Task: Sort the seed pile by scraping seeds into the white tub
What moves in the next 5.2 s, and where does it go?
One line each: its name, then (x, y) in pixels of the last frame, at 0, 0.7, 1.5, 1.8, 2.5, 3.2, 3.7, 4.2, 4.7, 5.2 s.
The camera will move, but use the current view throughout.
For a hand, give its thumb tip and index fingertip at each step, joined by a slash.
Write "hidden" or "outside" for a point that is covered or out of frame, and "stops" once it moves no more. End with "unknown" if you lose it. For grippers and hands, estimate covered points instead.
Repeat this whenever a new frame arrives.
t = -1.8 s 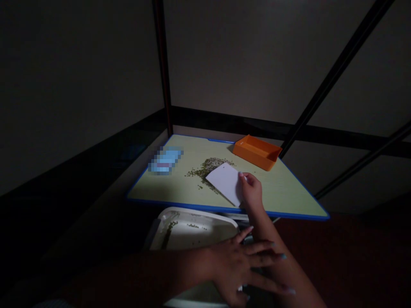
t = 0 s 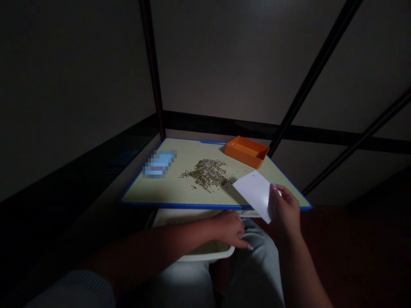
white plastic scraper: (255, 193) (228, 184) (230, 186) stops
left hand: (250, 252)/(236, 240) (248, 266)/(234, 246) (256, 259)/(239, 244) (259, 264)/(236, 247) (257, 256)/(238, 247) (279, 264)/(256, 251) (282, 278)/(253, 257) (256, 268)/(239, 249) (255, 280)/(238, 254) (262, 284)/(256, 256)
right hand: (271, 185)/(270, 187) (240, 173)/(239, 176) (242, 175)/(240, 179) (241, 175)/(239, 179) (242, 175)/(239, 178) (242, 175)/(238, 179) (242, 175)/(239, 179) (240, 175)/(239, 180) (240, 176)/(239, 180) (242, 177)/(243, 181)

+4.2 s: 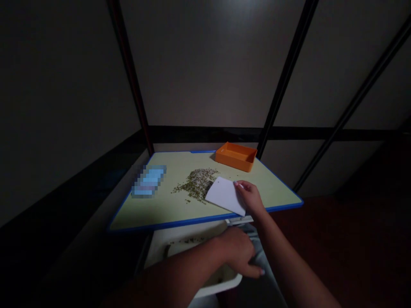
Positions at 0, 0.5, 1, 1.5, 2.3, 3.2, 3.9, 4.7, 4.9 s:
white plastic scraper: (225, 194) (225, 195) (227, 195) (227, 194) (220, 197) (210, 190) (212, 192) (207, 190) (207, 190)
left hand: (262, 278)/(243, 261) (264, 293)/(242, 266) (270, 296)/(261, 265) (276, 300)/(291, 260) (263, 284)/(286, 260) (257, 288)/(289, 272) (254, 279)/(287, 266) stops
right hand: (233, 182)/(234, 186) (233, 183)/(234, 187) (235, 183)/(237, 187) (235, 184)/(238, 187) (227, 185)/(229, 188) (218, 177)/(219, 180) (218, 180)/(220, 183) (212, 178)/(214, 181) (212, 179)/(213, 181)

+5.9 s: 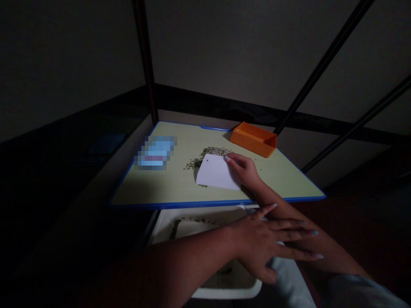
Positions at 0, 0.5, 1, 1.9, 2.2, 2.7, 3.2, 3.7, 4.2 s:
white plastic scraper: (217, 172) (217, 181) (218, 183) (255, 168) (251, 171) (254, 168) (239, 171) (233, 169) (235, 170)
left hand: (278, 274)/(316, 256) (278, 273)/(316, 256) (278, 272)/(317, 257) (277, 272)/(309, 250) (274, 273)/(300, 251) (274, 270)/(307, 251) (274, 271)/(312, 251) stops
right hand: (225, 158)/(223, 159) (224, 165)/(220, 165) (224, 166)/(222, 167) (268, 158)/(267, 162) (265, 161)/(263, 165) (268, 159)/(264, 163) (251, 159)/(248, 164) stops

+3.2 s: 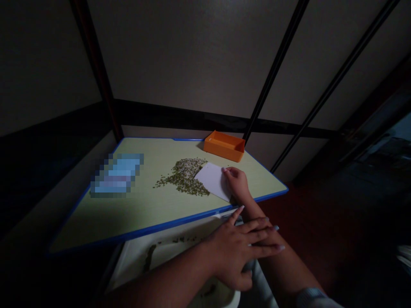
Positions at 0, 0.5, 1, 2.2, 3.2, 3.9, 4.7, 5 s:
white plastic scraper: (215, 181) (208, 181) (209, 181) hidden (218, 188) (227, 193) stops

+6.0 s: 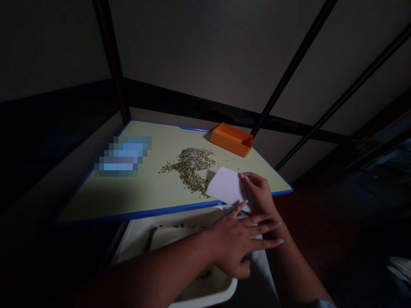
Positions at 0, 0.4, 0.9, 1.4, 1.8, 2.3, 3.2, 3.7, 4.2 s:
white plastic scraper: (227, 187) (225, 186) (219, 187) (214, 187) (211, 189) (225, 186) (213, 176) (224, 169) (225, 170)
left hand: (252, 267)/(281, 242) (252, 266)/(280, 241) (252, 266)/(282, 243) (256, 271)/(285, 244) stops
right hand: (240, 175)/(238, 179) (238, 174)/(237, 179) (233, 175)/(232, 179) (228, 175)/(226, 179) (225, 175)/(224, 180) (241, 177)/(239, 181) (225, 166)/(224, 169) (238, 161)/(235, 165) (240, 162)/(237, 165)

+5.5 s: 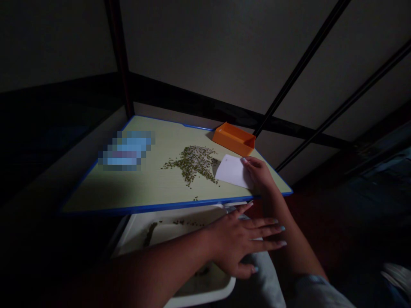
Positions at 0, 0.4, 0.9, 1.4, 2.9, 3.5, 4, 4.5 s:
white plastic scraper: (234, 171) (236, 174) (238, 179) (237, 183) (247, 176) (249, 191) (247, 194) (250, 193)
left hand: (257, 272)/(284, 243) (258, 271)/(283, 243) (257, 271)/(283, 242) (257, 271)/(284, 242) (259, 271)/(287, 244) (258, 270)/(289, 246) (258, 270)/(286, 243) (260, 271)/(292, 250)
right hand: (241, 159)/(240, 162) (244, 162)/(242, 166) (248, 167)/(247, 172) (248, 172)/(247, 176) (263, 171)/(262, 178) (264, 184)/(262, 180) (264, 189)/(259, 188) (265, 189)/(263, 190)

